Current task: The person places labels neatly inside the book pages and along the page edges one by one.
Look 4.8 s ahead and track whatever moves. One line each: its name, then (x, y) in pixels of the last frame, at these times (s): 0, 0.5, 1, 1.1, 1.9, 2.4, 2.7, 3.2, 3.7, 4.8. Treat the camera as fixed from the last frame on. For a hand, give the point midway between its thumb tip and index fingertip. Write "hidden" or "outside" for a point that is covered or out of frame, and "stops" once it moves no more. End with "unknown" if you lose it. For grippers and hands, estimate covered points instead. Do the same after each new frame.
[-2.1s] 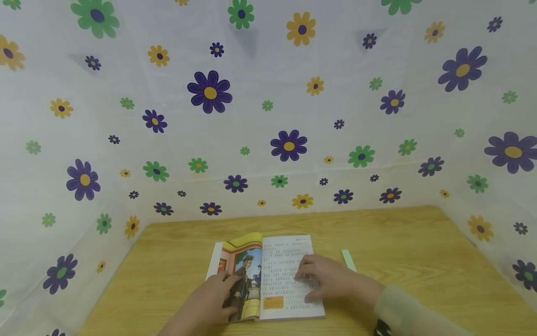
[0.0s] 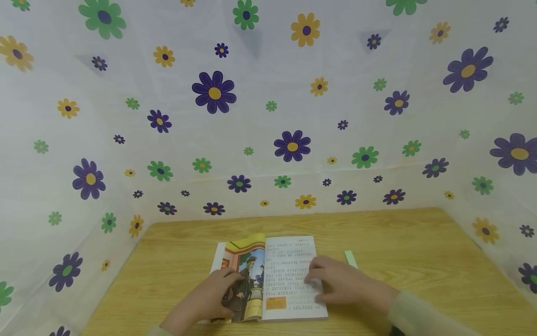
right hand: (299, 283) (307, 281) (321, 277) (323, 275) (332, 265) (337, 263) stops

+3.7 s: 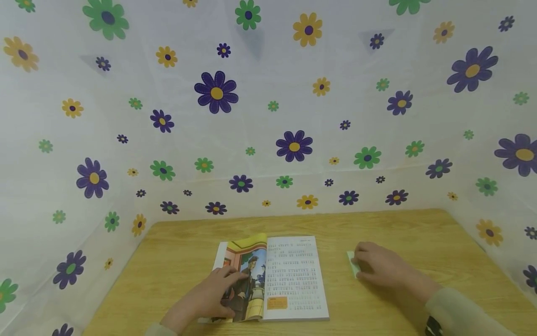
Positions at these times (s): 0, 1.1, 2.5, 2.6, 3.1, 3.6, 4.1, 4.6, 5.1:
right hand: (340, 264) (340, 264) (335, 251) (336, 251) (339, 255) (343, 256) (342, 255) (341, 255) (341, 250)

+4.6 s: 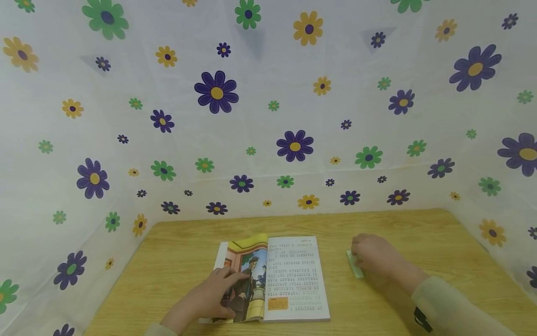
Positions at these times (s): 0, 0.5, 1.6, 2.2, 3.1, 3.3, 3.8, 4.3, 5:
light green sticky label strip: hidden (354, 261) (353, 257) (349, 252) (346, 249) (343, 246) (337, 245) (332, 246) (327, 250)
right hand: (343, 255) (342, 251) (342, 246) (337, 246) (335, 241) (332, 241) (324, 238) (322, 238) (319, 242)

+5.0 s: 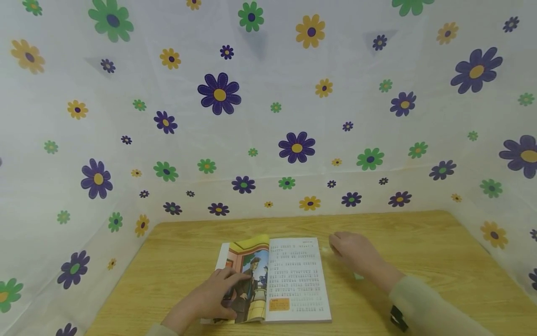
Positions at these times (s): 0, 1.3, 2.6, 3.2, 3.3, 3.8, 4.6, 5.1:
light green sticky label strip: (328, 251) (318, 247) (318, 248) (317, 248) (317, 248) hidden hidden hidden
right hand: (321, 243) (310, 239) (308, 243) (306, 245) stops

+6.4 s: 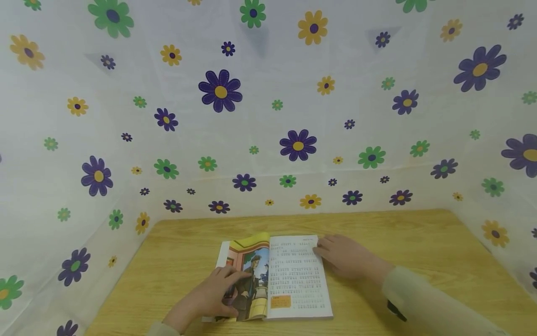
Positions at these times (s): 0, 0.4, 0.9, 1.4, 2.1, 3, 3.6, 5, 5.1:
right hand: (306, 250) (313, 252) (320, 251) (330, 251) (337, 251) (338, 253) (339, 254) (340, 261) (340, 261)

